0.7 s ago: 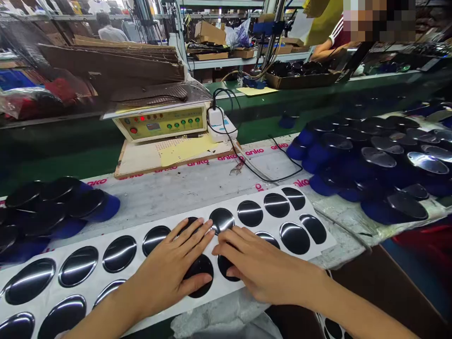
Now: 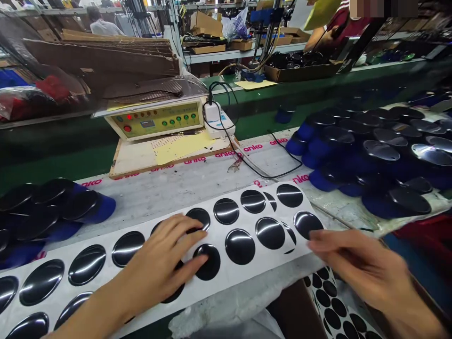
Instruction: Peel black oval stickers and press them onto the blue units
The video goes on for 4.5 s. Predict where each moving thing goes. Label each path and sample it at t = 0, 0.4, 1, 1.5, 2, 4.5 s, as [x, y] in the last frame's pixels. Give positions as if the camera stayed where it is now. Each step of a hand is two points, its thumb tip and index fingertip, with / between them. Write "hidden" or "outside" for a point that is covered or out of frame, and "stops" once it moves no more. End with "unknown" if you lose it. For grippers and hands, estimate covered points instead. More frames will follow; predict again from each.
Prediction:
long white sheet of black oval stickers: [169, 259] [189, 254] [189, 254] [189, 254] [189, 254] [204, 255]
tangle of black sticker trim: hidden [303, 245] [305, 244] [290, 258] [268, 259] [259, 272]
left hand: [201, 259]/[209, 236] [278, 230]/[275, 219] [272, 232]/[270, 225] [250, 203]/[247, 201] [250, 201]/[252, 201] [152, 259]/[133, 265]
right hand: [318, 247]/[318, 247] [303, 213]/[293, 197] [297, 208]/[276, 207] [288, 224]/[271, 215] [264, 233]/[260, 222] [254, 251]/[251, 221]

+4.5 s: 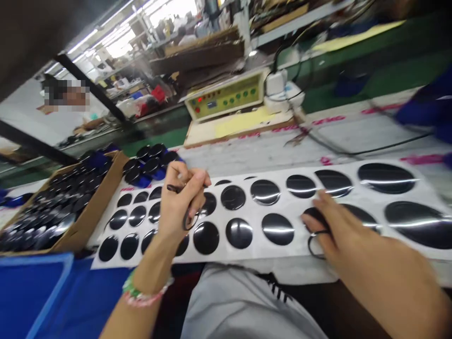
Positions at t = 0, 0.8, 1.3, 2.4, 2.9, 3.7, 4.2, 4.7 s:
long white sheet of black oval stickers: [251, 215] [250, 213] [247, 218] [253, 212] [253, 212] [225, 225] [225, 229] [229, 223]
tangle of black sticker trim: [316, 243] [301, 221] [300, 219] hidden hidden hidden hidden hidden
blue round unit with black top: [350, 83] [350, 83] [350, 83] [317, 84] hidden hidden hidden hidden
left hand: [213, 174]/[202, 174] [269, 188]/[280, 183] [238, 168]/[215, 176] unknown
right hand: [314, 217]/[315, 191] [297, 189]/[288, 179] [297, 186]/[290, 181] [304, 76]/[311, 68] unknown

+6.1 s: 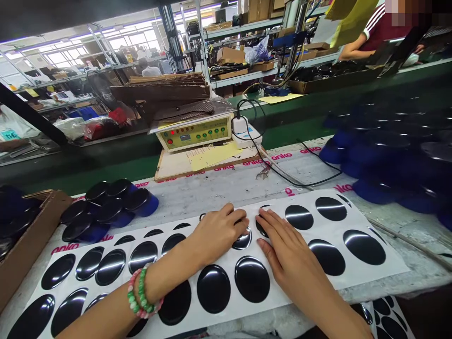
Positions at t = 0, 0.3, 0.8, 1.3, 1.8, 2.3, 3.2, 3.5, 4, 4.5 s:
long white sheet of black oval stickers: [225, 263] [225, 263] [225, 263] [225, 263] [235, 255] [238, 258] [238, 258] [235, 256] [251, 253] [249, 249]
tangle of black sticker trim: hidden hidden hidden hidden hidden hidden hidden [141, 271] [220, 249] [225, 249]
left hand: [245, 229]/[249, 223] [237, 235]/[221, 239] [261, 263]/[257, 258] [266, 277]/[255, 274] [229, 265]/[239, 259] [234, 272]/[245, 263] [221, 285]/[229, 303] [186, 253]/[178, 252] [225, 227]/[241, 219] [223, 231]/[241, 221]
right hand: [261, 238]/[255, 217] [262, 237]/[255, 217] [268, 235]/[260, 216] [269, 234]/[261, 216] [274, 232]/[268, 213] [277, 233]/[270, 214] [279, 232]/[271, 213] [283, 230]/[276, 209] [252, 243]/[244, 221] [252, 244]/[245, 222]

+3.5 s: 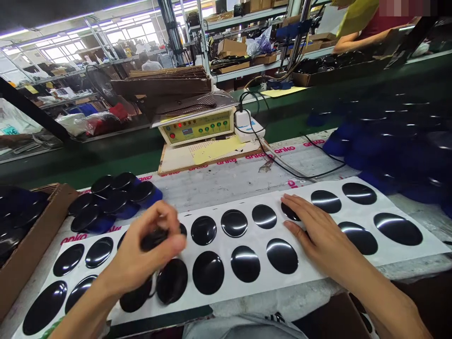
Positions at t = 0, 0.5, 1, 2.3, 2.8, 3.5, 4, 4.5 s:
long white sheet of black oval stickers: [239, 245] [254, 243] [252, 241] [252, 241] [252, 241] [252, 241] [252, 241] [243, 243]
tangle of black sticker trim: [151, 254] [224, 238] [229, 238] [229, 241] [119, 285] [125, 283] [169, 180] [174, 182]
left hand: [194, 238]/[185, 238] [229, 217]/[245, 210] [227, 221]/[245, 212] [239, 229]/[240, 228] [139, 252]/[112, 253] outside/[65, 268] [85, 310]/[67, 272] [151, 304]/[125, 260]
right hand: [286, 220]/[280, 200] [255, 232]/[247, 212] [256, 233]/[249, 213] [255, 231]/[249, 213] [252, 242]/[248, 214] [170, 214]/[147, 196] [164, 206]/[145, 162] [158, 206]/[152, 199]

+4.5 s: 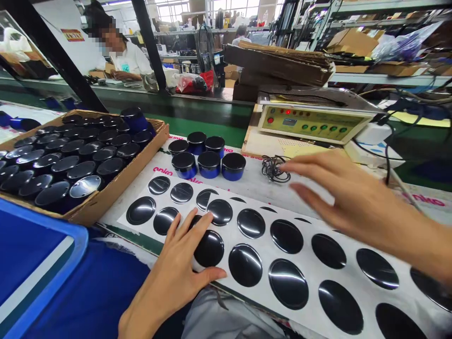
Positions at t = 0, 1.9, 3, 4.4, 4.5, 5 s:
long white sheet of black oval stickers: [307, 266] [282, 251] [303, 257] [313, 265] stops
loose loops of black sticker trim: hidden [281, 287] hidden [270, 237] [277, 240] [322, 305]
left hand: [221, 265]/[216, 216] [217, 296]/[215, 234] [232, 273]/[238, 251] [227, 221]/[233, 197] [227, 221]/[234, 198] [228, 221]/[234, 203]
right hand: [291, 189]/[275, 176] [275, 264]/[282, 277] [221, 198]/[222, 203] [248, 218]/[243, 219] [254, 221]/[251, 224] [271, 284]/[299, 291]

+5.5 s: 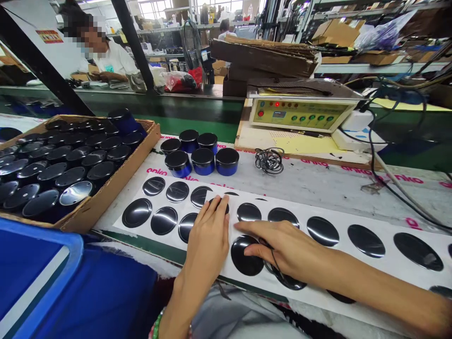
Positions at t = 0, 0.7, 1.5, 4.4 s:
long white sheet of black oval stickers: [307, 251] [314, 251] [330, 257] [319, 246]
loose loops of black sticker trim: [279, 268] [363, 302] [316, 283] [372, 259]
left hand: [227, 216]/[229, 198] [240, 220]/[244, 200] [248, 227]/[262, 209] [249, 229]/[260, 206]
right hand: [247, 246]/[238, 236] [329, 270]/[342, 277] [291, 260]/[276, 248] [347, 250]/[314, 204]

